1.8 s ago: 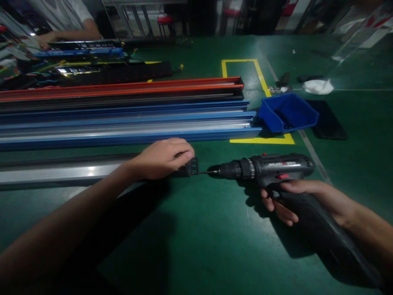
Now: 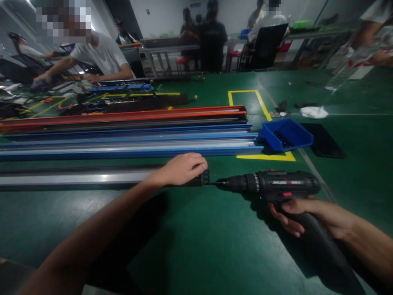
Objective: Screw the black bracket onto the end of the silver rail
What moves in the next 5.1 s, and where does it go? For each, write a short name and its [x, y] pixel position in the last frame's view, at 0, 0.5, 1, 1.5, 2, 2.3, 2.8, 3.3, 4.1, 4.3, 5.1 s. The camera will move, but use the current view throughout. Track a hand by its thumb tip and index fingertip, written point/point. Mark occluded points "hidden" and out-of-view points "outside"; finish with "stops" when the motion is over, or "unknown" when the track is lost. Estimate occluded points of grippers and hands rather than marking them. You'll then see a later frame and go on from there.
black cordless drill: [289, 194] [289, 194] [289, 193] [288, 194] [290, 195] [290, 195] [289, 193] [304, 188] [359, 172] [345, 176] [303, 201]
left hand: [207, 167]/[205, 172] [207, 166]/[205, 172] [207, 166]/[205, 172] [207, 166]/[204, 172] [206, 166]/[204, 172] [206, 166]/[203, 172] [206, 165]/[204, 171] [202, 157]/[206, 159] [266, 184]/[261, 174] [259, 179]/[260, 179] [209, 181]/[207, 194]
right hand: [287, 208]/[278, 214] [286, 208]/[278, 215] [286, 208]/[274, 212] [286, 207]/[273, 211] [284, 208]/[276, 214] [284, 209]/[278, 215] [285, 206]/[274, 211] [299, 201]/[283, 203] [356, 181]/[335, 177] [345, 187]/[322, 184] [303, 219]/[280, 219]

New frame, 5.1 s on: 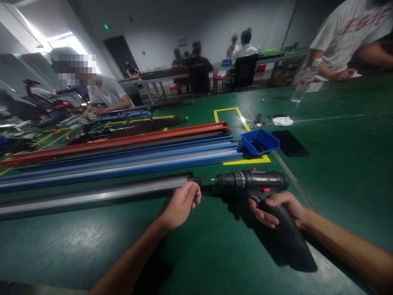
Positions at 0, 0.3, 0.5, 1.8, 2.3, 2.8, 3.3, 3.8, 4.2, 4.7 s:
left hand: [197, 183]/[199, 196] [191, 182]/[195, 195] [191, 182]/[194, 192] [188, 179]/[188, 182] [187, 178]/[188, 184] [188, 180]/[188, 184] [188, 177]/[188, 184] [191, 180]/[190, 185] [193, 183]/[190, 174] [189, 183]/[191, 170]
right hand: [269, 203]/[254, 206] [268, 204]/[251, 207] [268, 204]/[251, 207] [267, 204]/[249, 205] [267, 205]/[250, 206] [268, 205]/[250, 207] [267, 204]/[249, 206] [265, 204]/[248, 206] [265, 205]/[249, 207] [265, 191]/[250, 192]

